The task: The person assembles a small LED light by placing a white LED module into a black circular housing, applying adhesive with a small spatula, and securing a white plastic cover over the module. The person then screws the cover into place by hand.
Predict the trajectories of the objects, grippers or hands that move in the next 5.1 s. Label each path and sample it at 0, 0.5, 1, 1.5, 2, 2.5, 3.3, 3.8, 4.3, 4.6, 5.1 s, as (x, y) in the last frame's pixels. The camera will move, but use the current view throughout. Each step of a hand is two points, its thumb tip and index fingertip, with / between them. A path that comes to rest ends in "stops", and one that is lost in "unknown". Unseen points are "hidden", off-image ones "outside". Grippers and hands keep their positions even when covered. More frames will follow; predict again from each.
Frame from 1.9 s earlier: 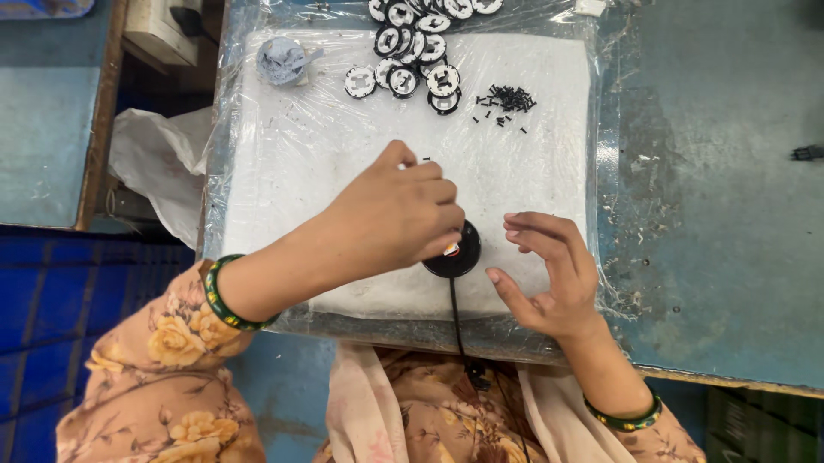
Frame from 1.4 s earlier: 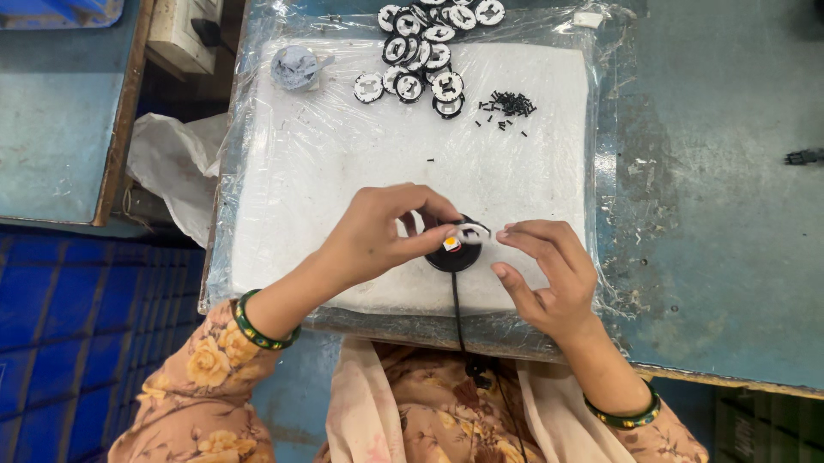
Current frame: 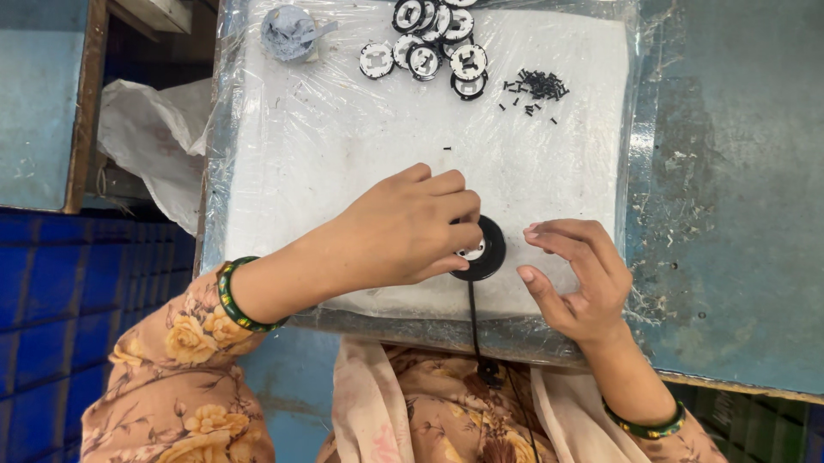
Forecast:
white round plastic LED cover: (470, 246) (479, 250) (477, 250) (472, 252) (471, 248) (472, 248) (474, 251) (478, 253) (481, 255) (484, 256) (489, 264)
left hand: (459, 274)/(462, 246) (466, 275)/(476, 242) (461, 254)/(464, 246) (455, 250)/(459, 247) (455, 231)/(459, 223) (460, 261)/(458, 231) (462, 259)/(462, 242) (461, 259)/(470, 238) (460, 252)/(478, 233) (478, 250)/(489, 214) (483, 256)/(496, 217)
right hand: (517, 261)/(536, 235) (520, 263)/(539, 237) (521, 261)/(538, 237) (519, 264)/(537, 238) (518, 262)/(538, 237) (517, 265)/(535, 239) (498, 279)/(510, 247) (476, 289)/(489, 256) (486, 303)/(518, 270) (486, 298)/(515, 273) (491, 298)/(509, 281)

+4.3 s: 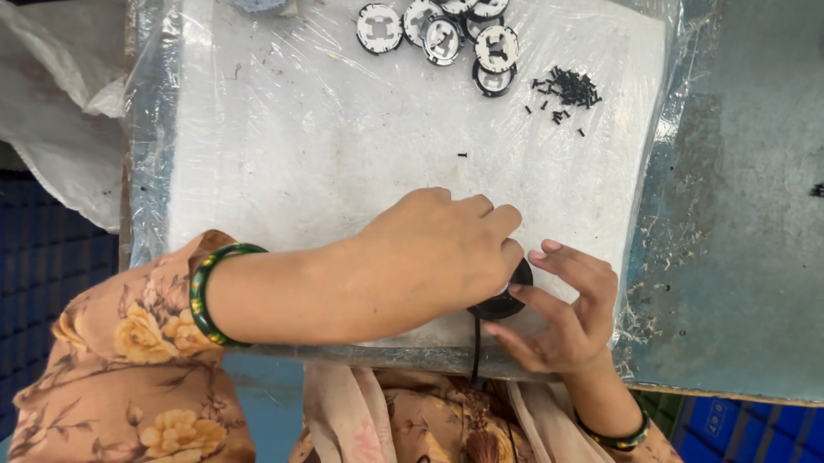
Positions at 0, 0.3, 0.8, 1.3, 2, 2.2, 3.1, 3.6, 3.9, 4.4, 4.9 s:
left hand: (466, 275)/(487, 254) (485, 271)/(498, 232) (488, 277)/(504, 235) (485, 279)/(496, 236) (483, 272)/(500, 234) (481, 270)/(500, 234) (467, 289)/(470, 272) (467, 285)/(475, 267) (448, 278)/(476, 259) (462, 284)/(476, 264) (458, 294)/(469, 286)
right hand: (482, 319)/(518, 288) (483, 315)/(517, 293) (489, 315)/(511, 302) (486, 313)/(506, 303) (484, 314)/(499, 300) (483, 311)/(503, 298) (472, 311)/(497, 287) (476, 321)/(511, 288) (500, 319)/(522, 296) (485, 320)/(507, 295) (507, 299)/(540, 276)

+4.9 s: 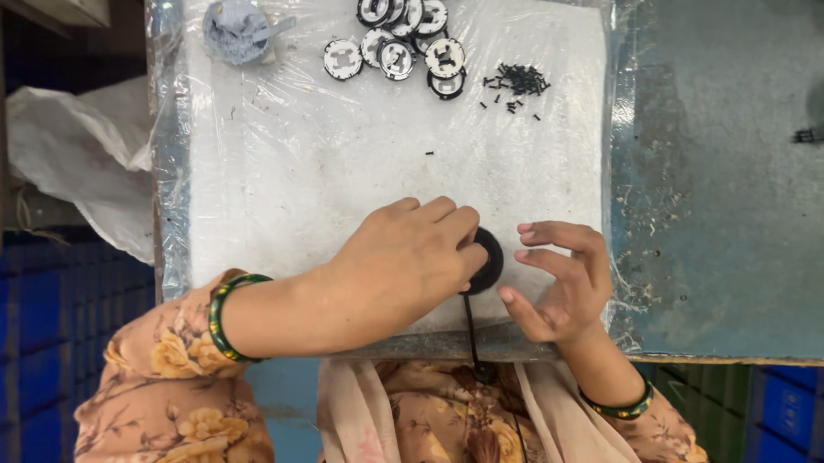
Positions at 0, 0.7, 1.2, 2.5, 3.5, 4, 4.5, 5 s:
left hand: (447, 276)/(456, 267) (439, 262)/(441, 255) (437, 257)/(438, 259) (460, 232)/(456, 233) (455, 252)/(448, 231) (468, 246)/(470, 237) (458, 259)/(452, 241) (472, 241)/(472, 235)
right hand: (499, 278)/(527, 253) (512, 260)/(537, 244) (513, 258)/(536, 242) (495, 275)/(509, 252) (487, 284)/(495, 261) (487, 284)/(491, 262) (486, 286)/(489, 266) (496, 281)/(504, 259)

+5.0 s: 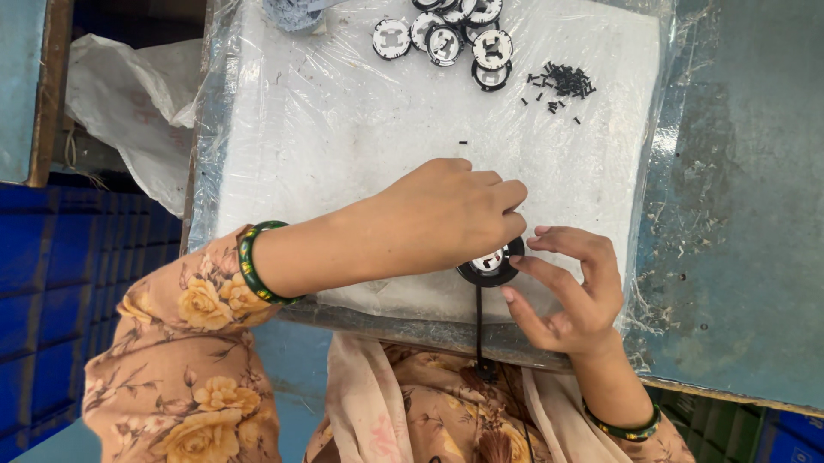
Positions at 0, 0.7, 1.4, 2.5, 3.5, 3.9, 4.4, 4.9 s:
white round plastic LED cover: (487, 256) (488, 256) (489, 256) (491, 261) (495, 262) (497, 262) (495, 262) (497, 270)
left hand: (490, 237)/(491, 231) (474, 244)/(474, 237) (475, 255)/(476, 236) (478, 259)/(478, 244) (472, 261)/(484, 245) (467, 258)/(487, 240) (472, 258)/(505, 238) (474, 265)/(498, 240)
right hand: (508, 282)/(520, 260) (498, 288)/(504, 265) (497, 290)/(505, 269) (486, 291)/(505, 261) (496, 292)/(517, 282) (495, 292)/(517, 281) (498, 291)/(511, 273) (492, 292)/(508, 269)

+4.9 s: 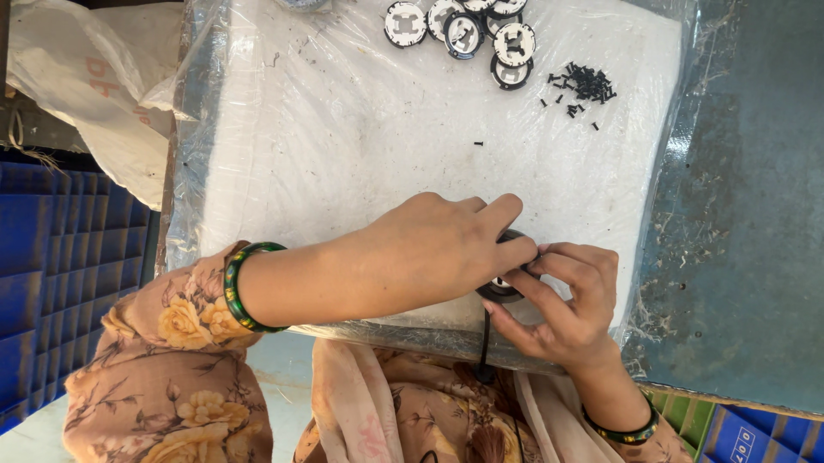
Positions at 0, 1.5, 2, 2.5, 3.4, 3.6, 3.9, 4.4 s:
white round plastic LED cover: (502, 277) (506, 262) (507, 257) (500, 262) (499, 273) (498, 269) stops
left hand: (481, 271)/(507, 247) (484, 276)/(490, 272) (475, 274)/(488, 257) (470, 264)/(483, 253) (475, 273)/(488, 265) (475, 262)/(491, 250) (474, 264)/(489, 248) (472, 265)/(479, 249)
right hand: (493, 296)/(511, 274) (492, 296)/(514, 286) (491, 297)/(518, 288) (489, 298)/(537, 255) stops

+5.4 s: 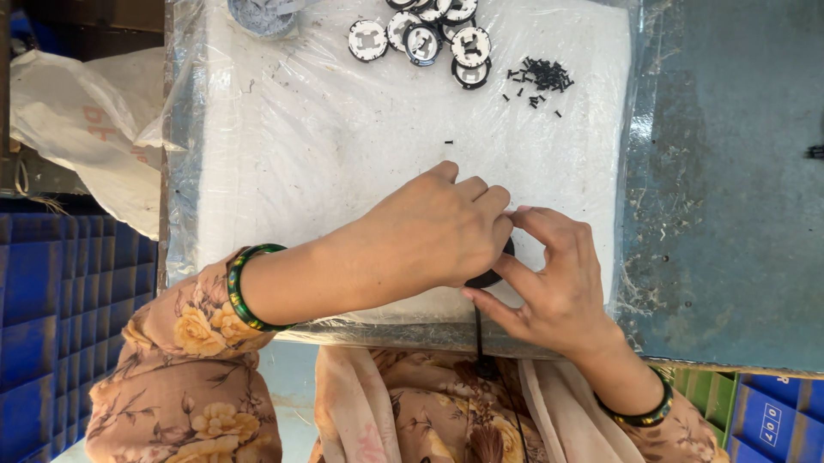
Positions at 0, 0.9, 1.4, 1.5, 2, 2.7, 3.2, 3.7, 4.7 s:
left hand: (472, 247)/(473, 227) (471, 250)/(472, 239) (471, 250)/(474, 238) (471, 250)/(475, 238) (464, 251)/(470, 232) (456, 261)/(460, 242) (456, 270)/(459, 251) (437, 280)/(437, 264) (453, 281)/(460, 254)
right hand: (468, 290)/(495, 261) (492, 289)/(536, 230) (492, 288)/(525, 236) (492, 288)/(525, 237) (489, 288)/(524, 238) (487, 294)/(516, 246) (478, 304)/(503, 260) (441, 302)/(468, 278) (458, 304)/(488, 267)

